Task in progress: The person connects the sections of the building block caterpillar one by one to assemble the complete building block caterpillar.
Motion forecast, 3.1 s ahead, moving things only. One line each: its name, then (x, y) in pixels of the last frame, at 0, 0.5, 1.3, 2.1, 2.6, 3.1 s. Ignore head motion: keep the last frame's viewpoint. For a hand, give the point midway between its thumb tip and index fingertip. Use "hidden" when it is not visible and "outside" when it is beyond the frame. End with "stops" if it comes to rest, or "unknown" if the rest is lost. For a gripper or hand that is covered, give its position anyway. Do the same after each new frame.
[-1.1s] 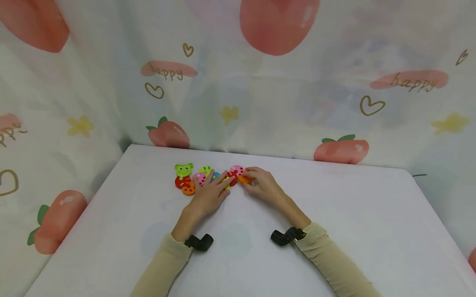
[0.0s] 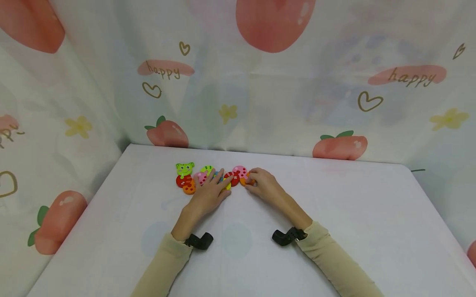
orange caterpillar tail block: (245, 181) (267, 185) (267, 187) (269, 188) (273, 189) (274, 190)
colorful building block caterpillar: (211, 177) (233, 180) (234, 180) (235, 181) (239, 182) (240, 182)
left hand: (240, 184) (222, 180) (219, 183) (220, 183) (225, 184) (225, 184)
right hand: (254, 186) (274, 191) (274, 192) (275, 194) (281, 195) (282, 195)

